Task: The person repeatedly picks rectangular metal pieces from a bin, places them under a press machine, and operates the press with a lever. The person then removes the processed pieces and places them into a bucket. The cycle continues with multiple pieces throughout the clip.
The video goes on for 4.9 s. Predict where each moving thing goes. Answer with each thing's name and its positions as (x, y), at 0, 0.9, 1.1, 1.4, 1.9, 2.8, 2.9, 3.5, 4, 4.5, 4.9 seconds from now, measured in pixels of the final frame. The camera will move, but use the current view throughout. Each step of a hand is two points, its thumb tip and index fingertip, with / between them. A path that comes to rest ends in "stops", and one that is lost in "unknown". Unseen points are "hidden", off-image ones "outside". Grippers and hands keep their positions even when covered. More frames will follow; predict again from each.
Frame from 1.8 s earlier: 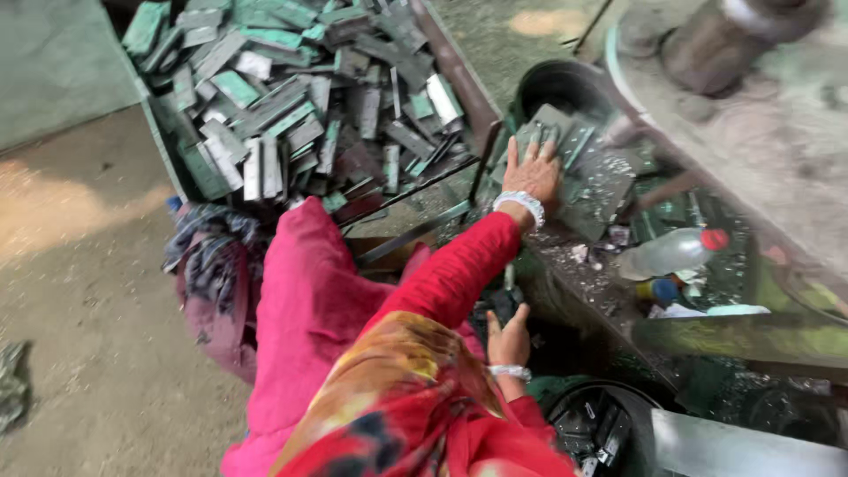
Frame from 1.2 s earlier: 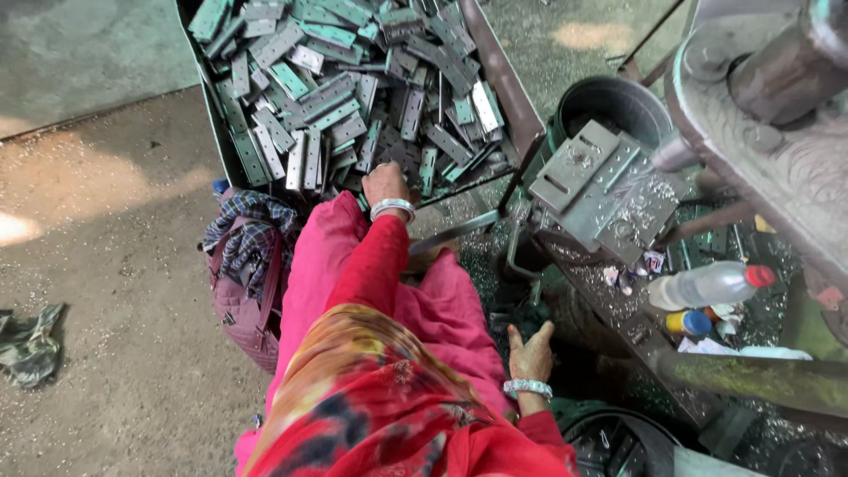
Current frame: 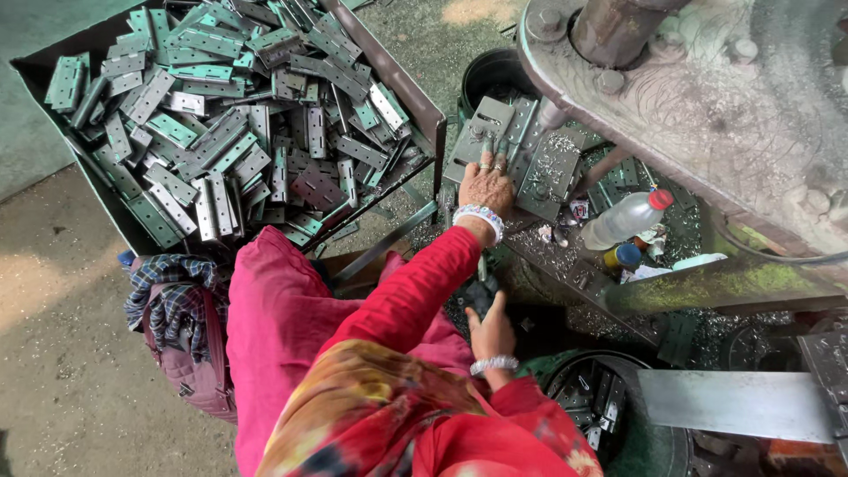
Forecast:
press lever with black wrapped grip: (481, 294) (478, 297) (489, 287) (506, 260) (516, 259) (545, 272) (545, 272) (545, 272) (549, 296) (532, 286) (518, 290)
steel hinge with holes: (509, 164) (523, 145) (546, 141) (559, 160) (559, 160) (559, 160) (559, 160) (559, 160) (559, 160) (552, 146) (540, 158)
left hand: (501, 191)/(501, 181) (485, 181)/(480, 182) (483, 180)/(477, 165) (482, 181)/(474, 167) (428, 181)/(415, 166) (463, 216)/(444, 187) (467, 212)/(447, 182) (449, 217)/(439, 185) (512, 186)/(517, 167) (518, 177)/(524, 158) (520, 196)/(514, 174)
right hand: (467, 304)/(504, 284) (464, 300)/(494, 285) (462, 307)/(488, 296) (471, 287)/(510, 256) (466, 275)/(507, 257) (519, 389)/(523, 322) (513, 392)/(508, 328) (526, 297)/(561, 264) (495, 304)/(541, 263) (488, 317)/(526, 283) (484, 312)/(519, 296)

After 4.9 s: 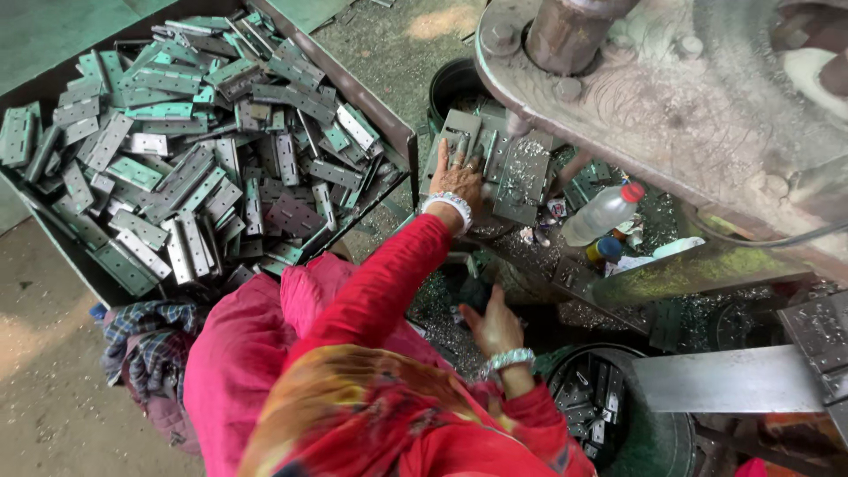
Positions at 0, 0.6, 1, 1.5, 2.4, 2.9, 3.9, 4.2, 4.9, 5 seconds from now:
press lever with black wrapped grip: (474, 291) (475, 278) (474, 282) (474, 282) (469, 300) (474, 296) (481, 287) (483, 307) (483, 291) (488, 291)
steel hinge with holes: (492, 152) (481, 178) (487, 220) (482, 195) (486, 152) (490, 140) (493, 136) (504, 140) (489, 138) (489, 138)
left hand: (486, 189)/(479, 168) (481, 233)/(470, 191) (475, 210)/(484, 203) (466, 244)/(469, 206) (490, 184)/(492, 158) (487, 184)/(488, 165) (488, 177)/(489, 159) (493, 165)/(496, 149) (356, 186)/(359, 172) (358, 189)/(357, 185)
right hand: (463, 310)/(498, 290) (463, 289)/(501, 270) (462, 290)/(501, 267) (462, 295)/(503, 269) (470, 306)/(504, 286) (470, 307)/(502, 289) (471, 313)/(498, 301) (467, 312)/(497, 297) (470, 306)/(512, 289) (475, 308)/(516, 289)

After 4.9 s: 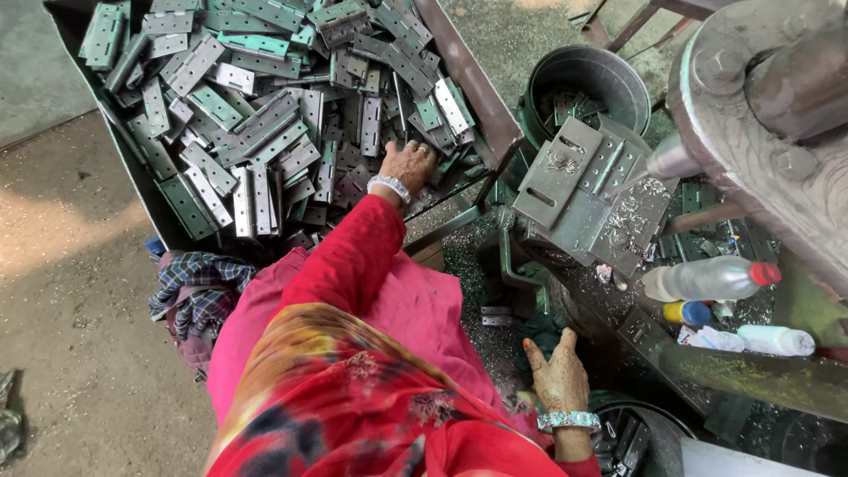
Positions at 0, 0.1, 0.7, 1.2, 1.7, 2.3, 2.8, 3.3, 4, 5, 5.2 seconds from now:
press lever with black wrapped grip: (545, 330) (548, 331) (537, 339) (537, 339) (538, 326) (535, 327) (540, 314) (528, 337) (540, 317) (539, 326) (539, 324)
steel hinge with holes: (608, 167) (608, 167) (608, 167) (608, 167) (608, 167) (615, 161) (629, 139) hidden hidden hidden hidden
steel hinge with holes: hidden hidden (574, 276) (588, 259) (573, 219) (579, 200) (593, 173) (591, 176) (602, 163) (563, 235) (591, 201)
left hand: (423, 171)/(429, 156) (425, 174)/(424, 170) (577, 274)/(583, 251) (589, 248)/(581, 234) (551, 255)/(546, 238) (567, 235)/(563, 215) (572, 222)/(573, 203) (578, 213)/(583, 185) (586, 205)/(587, 182) (557, 250)/(555, 230) (591, 227)/(574, 223)
right hand: (523, 339)/(568, 330) (527, 343)/(573, 332) (569, 291)/(571, 267) (619, 284)/(606, 275) (519, 343)/(567, 304) (509, 336)/(555, 303) (514, 336)/(547, 302) (523, 333)/(566, 301) (514, 335)/(552, 304) stops

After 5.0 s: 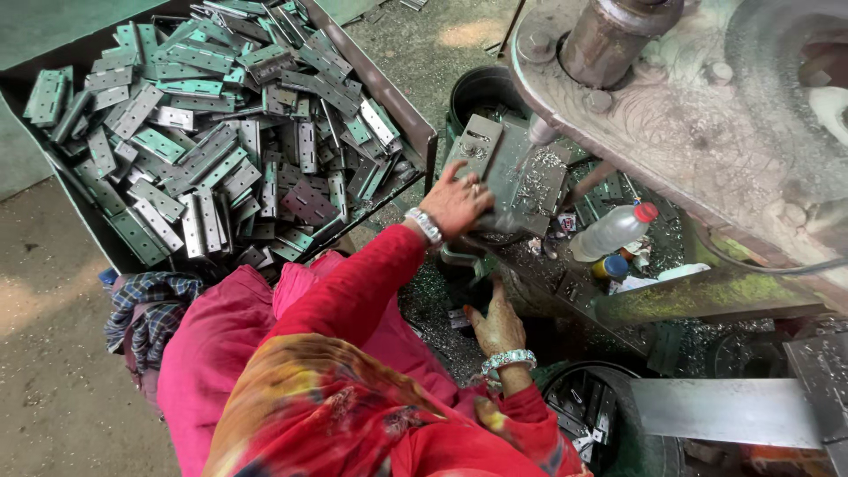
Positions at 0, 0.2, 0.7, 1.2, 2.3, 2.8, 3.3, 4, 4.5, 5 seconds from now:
press lever with black wrapped grip: (480, 291) (479, 290) (480, 279) (476, 301) (463, 303) (468, 307) (471, 304) (475, 305) (485, 281) (481, 294)
steel hinge with holes: (493, 212) (512, 180) (500, 189) (501, 183) (503, 154) (514, 148) (506, 147) (506, 147) (511, 137) (517, 128)
steel hinge with holes: hidden hidden hidden hidden hidden hidden hidden (497, 193) (501, 179) (506, 170)
left hand: (484, 221)/(481, 205) (511, 198)/(497, 197) (494, 222)/(486, 195) (496, 215)/(491, 195) (494, 179)/(497, 159) (489, 195)/(497, 170) (367, 190)/(357, 177) (482, 213)/(484, 201) (499, 200)/(494, 184) (496, 197)/(496, 185)
right hand: (466, 309)/(501, 275) (463, 306)/(496, 273) (468, 287)/(500, 252) (465, 317)/(495, 282) (460, 310)/(490, 276) (455, 314)/(484, 284) (457, 318)/(485, 285) (460, 319)/(492, 286) (468, 303)/(502, 268) (467, 310)/(496, 277)

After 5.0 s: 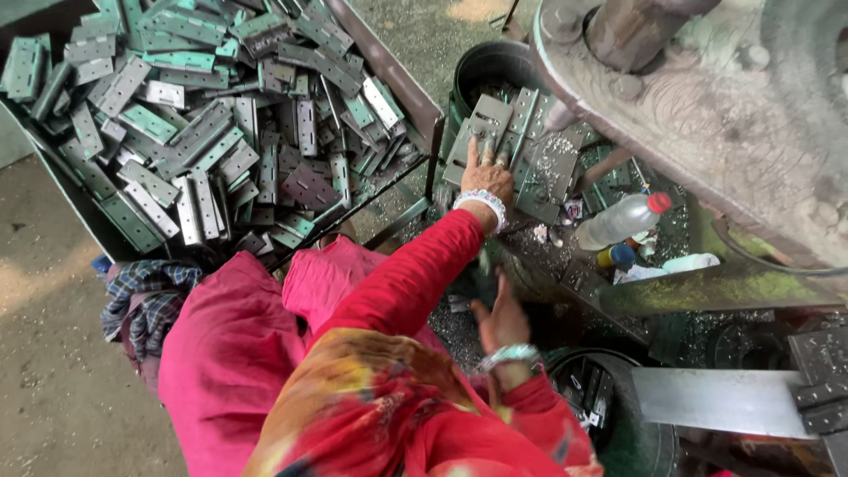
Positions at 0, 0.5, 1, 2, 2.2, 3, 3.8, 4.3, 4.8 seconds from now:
steel hinge with holes: (515, 158) (517, 148) (512, 135) (509, 152) (496, 209) (513, 180) (513, 172) (515, 153) (516, 144)
left hand: (505, 187)/(504, 173) (507, 183)/(507, 160) (502, 181)/(506, 156) (499, 185)/(492, 168) (462, 223)/(480, 210) (509, 174)/(514, 159) (504, 196)/(497, 184) (504, 188)/(501, 173) (507, 180)/(504, 167)

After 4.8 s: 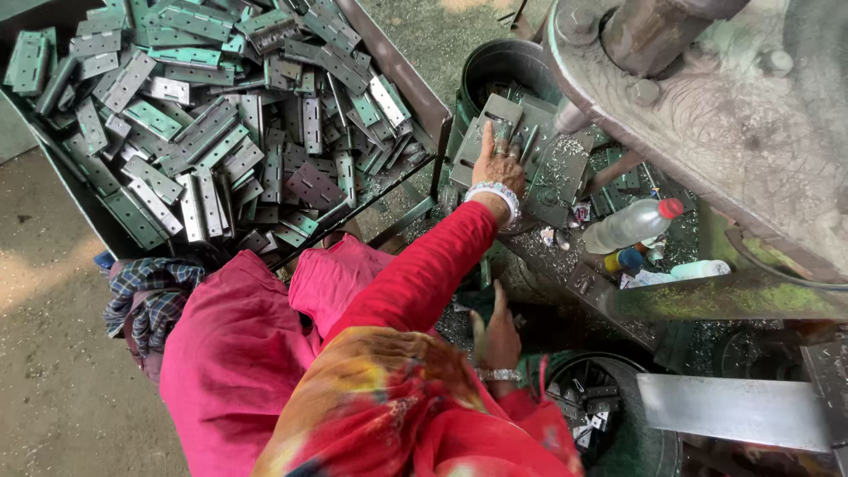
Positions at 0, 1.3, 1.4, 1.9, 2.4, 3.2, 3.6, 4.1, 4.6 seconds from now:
press lever with black wrapped grip: (484, 303) (488, 310) (487, 313) (495, 308) (492, 307) (481, 293) (494, 282) (484, 295) (492, 277)
steel hinge with holes: (529, 144) (530, 133) (530, 133) (530, 133) (530, 133) (530, 133) (530, 133) (530, 128) (543, 102)
steel hinge with holes: hidden hidden hidden hidden hidden (500, 164) (508, 186) (508, 174) (522, 149)
shiny steel hinge: (390, 102) (390, 102) (383, 96) (404, 109) (405, 138) stops
left hand: (518, 180)/(515, 167) (389, 145)/(372, 128) (398, 134)/(371, 107) (388, 133)/(388, 125) (381, 128)/(382, 129) (489, 170)/(490, 149) (504, 218)/(493, 210) (497, 201)/(495, 196) (510, 179)/(507, 173)
right hand: (481, 301)/(513, 267) (471, 321)/(501, 291) (472, 326)/(503, 293) (481, 317)/(516, 287) (475, 321)/(509, 290) (467, 311)/(501, 277) (480, 300)/(515, 264) (472, 312)/(505, 278) (474, 307)/(502, 274)

